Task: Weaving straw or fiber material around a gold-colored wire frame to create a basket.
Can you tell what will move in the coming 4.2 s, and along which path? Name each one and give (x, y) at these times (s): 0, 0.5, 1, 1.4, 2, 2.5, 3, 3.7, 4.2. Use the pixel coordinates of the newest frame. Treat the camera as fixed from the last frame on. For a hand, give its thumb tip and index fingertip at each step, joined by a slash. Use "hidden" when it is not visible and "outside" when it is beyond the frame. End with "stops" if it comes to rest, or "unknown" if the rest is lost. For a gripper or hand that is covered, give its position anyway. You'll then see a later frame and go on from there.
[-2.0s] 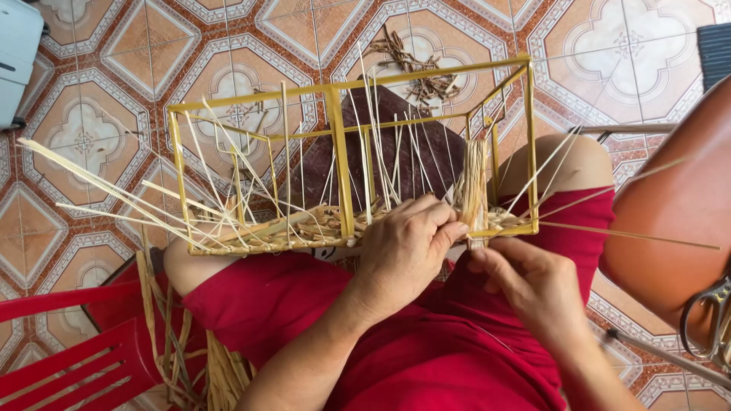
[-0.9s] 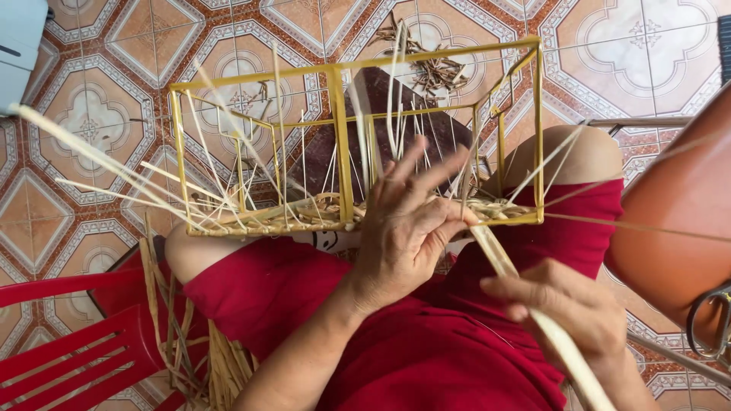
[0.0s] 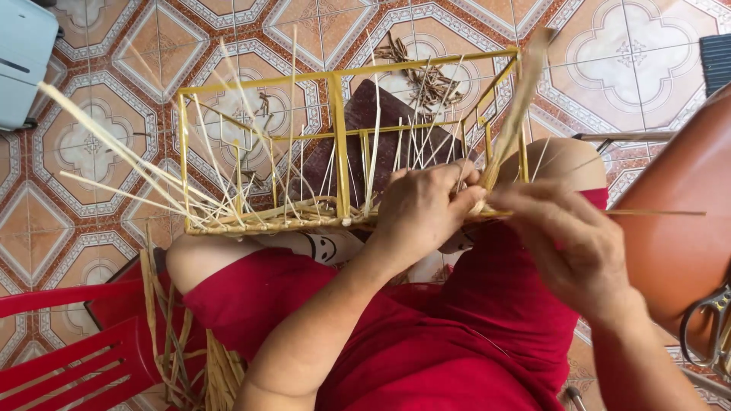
gold wire basket frame with woven panel: (348, 152) (346, 150) (342, 157) (347, 155) (346, 157) (345, 155) (346, 152) (358, 149) (339, 170)
flat dried fiber strip: (512, 120) (488, 175) (501, 191) (498, 196) (488, 205) (481, 202) (511, 294) (539, 288) (513, 158)
left hand: (484, 194)/(472, 186) (483, 230)/(475, 198) (478, 239)/(467, 204) (483, 245)/(471, 188) (482, 235)/(480, 224) (477, 210)/(460, 221) (484, 215)/(462, 211) (497, 243)/(487, 217) (484, 206)/(469, 226)
right hand: (501, 226)/(491, 205) (495, 148)/(488, 131) (513, 203)/(510, 182) (496, 219)/(501, 185) (503, 233)/(482, 164) (497, 243)/(480, 245) (550, 300)/(527, 304) (529, 250)/(509, 278) (513, 239)/(499, 228)

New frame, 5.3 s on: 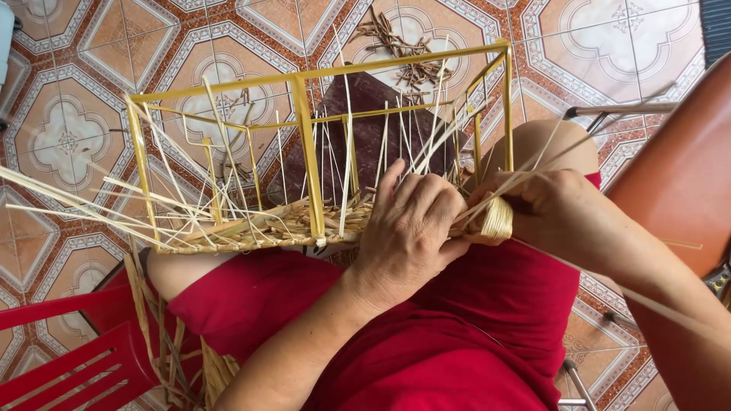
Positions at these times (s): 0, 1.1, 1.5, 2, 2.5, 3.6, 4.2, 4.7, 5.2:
gold wire basket frame with woven panel: (320, 154) (323, 157) (320, 157) (324, 156) (316, 161) (311, 136) (304, 145) (316, 151) (322, 151)
flat dried fiber strip: (493, 217) (496, 299) (487, 231) (519, 290) (490, 157) (494, 173) (476, 188) (500, 199) (499, 200)
left hand: (470, 245)/(459, 203) (486, 227)/(460, 225) (479, 223)/(457, 218) (480, 260)/(487, 230) (482, 205)/(470, 212) (503, 204)/(457, 165) (472, 215)/(458, 198) (485, 231)/(471, 204) (487, 240)/(474, 189)
right hand: (487, 224)/(472, 204) (545, 394)/(547, 406) (468, 252)/(484, 235) (519, 270)/(512, 296) (511, 213)/(485, 194) (520, 152)/(520, 140) (498, 198)/(496, 192) (508, 212)/(514, 195) (503, 218)/(500, 200)

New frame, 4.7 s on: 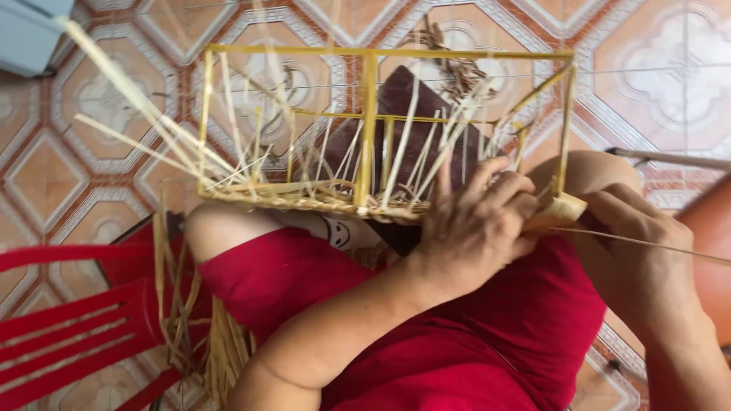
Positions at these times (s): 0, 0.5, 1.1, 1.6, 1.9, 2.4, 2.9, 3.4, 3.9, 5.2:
flat dried fiber strip: (556, 212) (553, 213) (531, 210) (542, 210) (532, 210) (527, 210) (526, 207) (573, 256) (530, 280) (542, 210)
left hand: (533, 242)/(524, 213) (535, 251)/(535, 197) (517, 229)/(511, 217) (523, 235)/(511, 221) (516, 236)/(503, 229) (514, 224)/(507, 219) (515, 221)/(510, 211) (531, 225)/(507, 214) (520, 210)/(506, 210) (523, 244)/(514, 214)
right hand: (562, 226)/(573, 209) (552, 233)/(549, 214) (533, 235)/(532, 224) (548, 234)/(545, 211) (551, 239)/(541, 220) (540, 251)/(527, 246) (526, 241)/(521, 246) (609, 293)/(572, 297) (531, 272)/(535, 252) (575, 186)/(574, 173)

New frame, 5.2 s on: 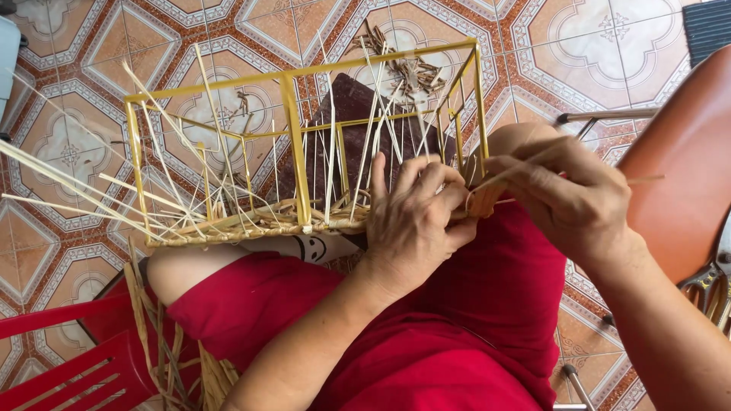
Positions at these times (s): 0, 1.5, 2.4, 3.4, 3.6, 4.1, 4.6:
flat dried fiber strip: (484, 196) (482, 211) (501, 239) (471, 185) (481, 186) (500, 189) (509, 180)
left hand: (477, 232)/(463, 204) (462, 229)/(460, 211) (482, 212)/(455, 197) (474, 220)/(466, 196) (479, 223)/(473, 204) (479, 223)/(473, 198) (477, 229)/(475, 207)
right hand: (508, 169)/(501, 157) (485, 215)/(482, 190) (522, 262)/(528, 268) (469, 171)/(477, 161) (510, 191)/(508, 183) (509, 197)/(525, 157) (513, 192)/(524, 163)

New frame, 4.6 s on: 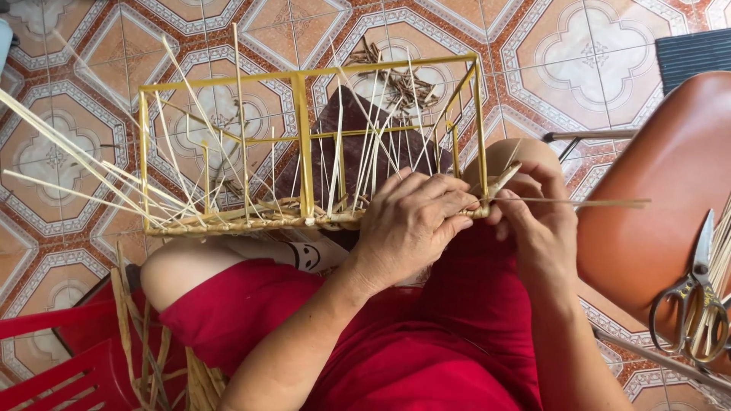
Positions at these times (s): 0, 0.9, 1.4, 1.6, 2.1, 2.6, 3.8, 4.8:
gold wire basket frame with woven panel: (314, 148) (310, 175) (296, 172) (290, 172) (308, 169) (317, 169) (268, 181) (297, 176)
left hand: (472, 226)/(470, 205) (356, 235)/(346, 202) (350, 172)/(333, 141) (346, 167)/(330, 142) (349, 155)/(324, 121) (174, 191)/(185, 179) (172, 198)/(183, 191) (183, 191)/(198, 174)
right hand: (504, 194)/(514, 167) (448, 245)/(470, 196) (426, 151)/(438, 124) (419, 142)/(429, 122) (412, 136)/(444, 119) (427, 141)/(457, 66) (271, 204)/(280, 175) (292, 192)/(279, 138)

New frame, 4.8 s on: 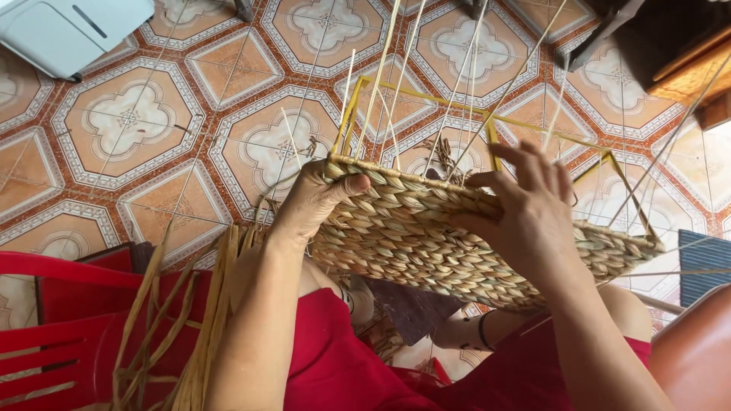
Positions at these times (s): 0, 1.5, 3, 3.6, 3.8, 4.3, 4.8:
gold wire basket frame with woven panel: (480, 211) (474, 215) (455, 221) (434, 218) (436, 217) stops
large metal scissors: outside outside (594, 338) (385, 241) (363, 258) (342, 260) (339, 256)
left hand: (363, 184)/(369, 176) (328, 187)/(336, 180) (349, 202)/(310, 194) (310, 186)/(299, 190) (304, 187)/(295, 191) (300, 188)/(303, 191) (297, 186)/(300, 189)
right hand: (457, 223)/(478, 178) (675, 283)/(722, 256) (568, 347)/(597, 307) (426, 275)/(414, 219) (410, 302)/(399, 248) (363, 269)/(362, 250) (357, 266)/(359, 246)

